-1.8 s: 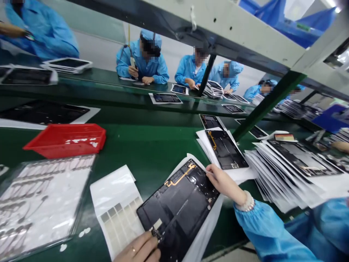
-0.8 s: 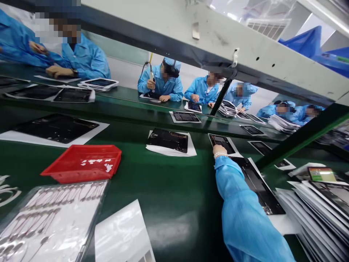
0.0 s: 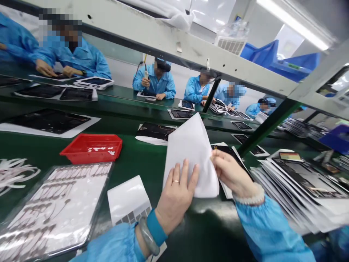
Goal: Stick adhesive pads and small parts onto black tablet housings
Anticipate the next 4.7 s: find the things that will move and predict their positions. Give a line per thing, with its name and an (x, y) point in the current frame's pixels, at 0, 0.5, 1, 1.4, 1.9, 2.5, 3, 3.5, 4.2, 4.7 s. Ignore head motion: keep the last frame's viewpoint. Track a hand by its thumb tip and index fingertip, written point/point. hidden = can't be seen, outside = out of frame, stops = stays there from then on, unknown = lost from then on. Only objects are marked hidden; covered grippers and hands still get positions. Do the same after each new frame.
black tablet housing on white paper: (191, 156) (191, 230) (186, 229) stops
white backing sheet of gray adhesive pads: (132, 213) (132, 213) (133, 232) (128, 234) (129, 234) (128, 224) stops
small gray adhesive pad: hidden hidden hidden hidden (126, 218) (162, 234) (164, 239) (163, 240) (162, 240) (165, 239)
left hand: (190, 184)/(196, 167) (169, 242)/(178, 234) (128, 219)/(126, 223) (127, 219)/(126, 223) (129, 216)/(124, 222) (153, 261)/(161, 253) outside/(161, 258) outside/(161, 258) outside/(162, 261) outside/(162, 261)
right hand: (206, 156)/(209, 158) (193, 240)/(187, 240) (156, 224)/(152, 228) (138, 214)/(132, 211) (132, 215)/(133, 217) (167, 228)/(170, 235) (169, 233)/(169, 244) (168, 233)/(168, 243) (169, 233)/(167, 242) (178, 222)/(175, 217)

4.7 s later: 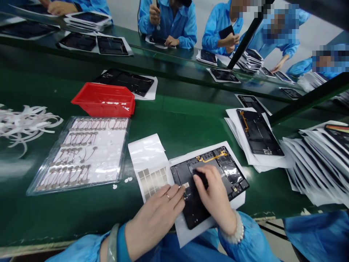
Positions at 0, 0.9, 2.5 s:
small gray adhesive pad: (185, 186) hidden (176, 202)
left hand: (179, 206)/(183, 200) (186, 210)/(181, 197) (85, 151)/(85, 157)
right hand: (198, 176)/(195, 172) (200, 176)/(196, 176) (170, 188)/(170, 183)

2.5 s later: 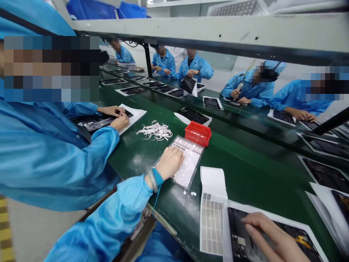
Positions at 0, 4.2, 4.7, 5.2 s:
black tablet housing on white paper: (270, 240) (244, 128) (228, 129) (228, 129)
black tablet housing on white paper: (327, 175) (327, 175) (279, 154) (293, 159)
right hand: (240, 222)/(235, 218) (270, 135)/(272, 134) (297, 163)/(303, 165) (311, 171)/(310, 166)

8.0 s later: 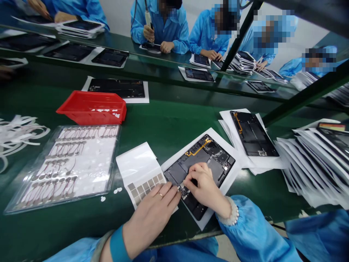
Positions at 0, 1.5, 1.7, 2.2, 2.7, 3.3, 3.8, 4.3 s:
small wired component: hidden hidden hidden hidden hidden hidden (64, 160) (91, 213)
left hand: (170, 201)/(180, 193) (183, 201)/(182, 195) (182, 200)/(182, 196) (184, 199)/(181, 193) (183, 201)/(182, 192) (106, 168)/(110, 170) (65, 160)/(66, 167) (93, 227)/(105, 221)
right hand: (186, 180)/(186, 186) (193, 166)/(192, 167) (194, 166)/(192, 167) (194, 166)/(192, 168) (194, 166)/(193, 169) (193, 169)/(193, 169) (189, 169)/(189, 170) (82, 217)/(96, 217)

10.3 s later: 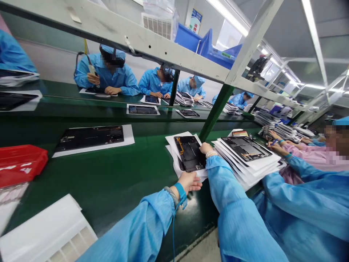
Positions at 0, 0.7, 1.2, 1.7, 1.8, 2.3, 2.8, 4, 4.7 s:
black tablet housing on white paper: (190, 152) (190, 149) (200, 149) (189, 161) (175, 181) (139, 225) (128, 218) (111, 221) (111, 221)
white backing sheet of gray adhesive pads: (52, 237) (52, 237) (52, 237) (52, 237) (52, 237) (52, 237) (52, 237) outside (51, 250)
small gray adhesive pad: hidden hidden hidden hidden hidden hidden hidden (34, 253) (103, 239)
left hand: (200, 170)/(199, 171) (193, 172)/(191, 173) unknown

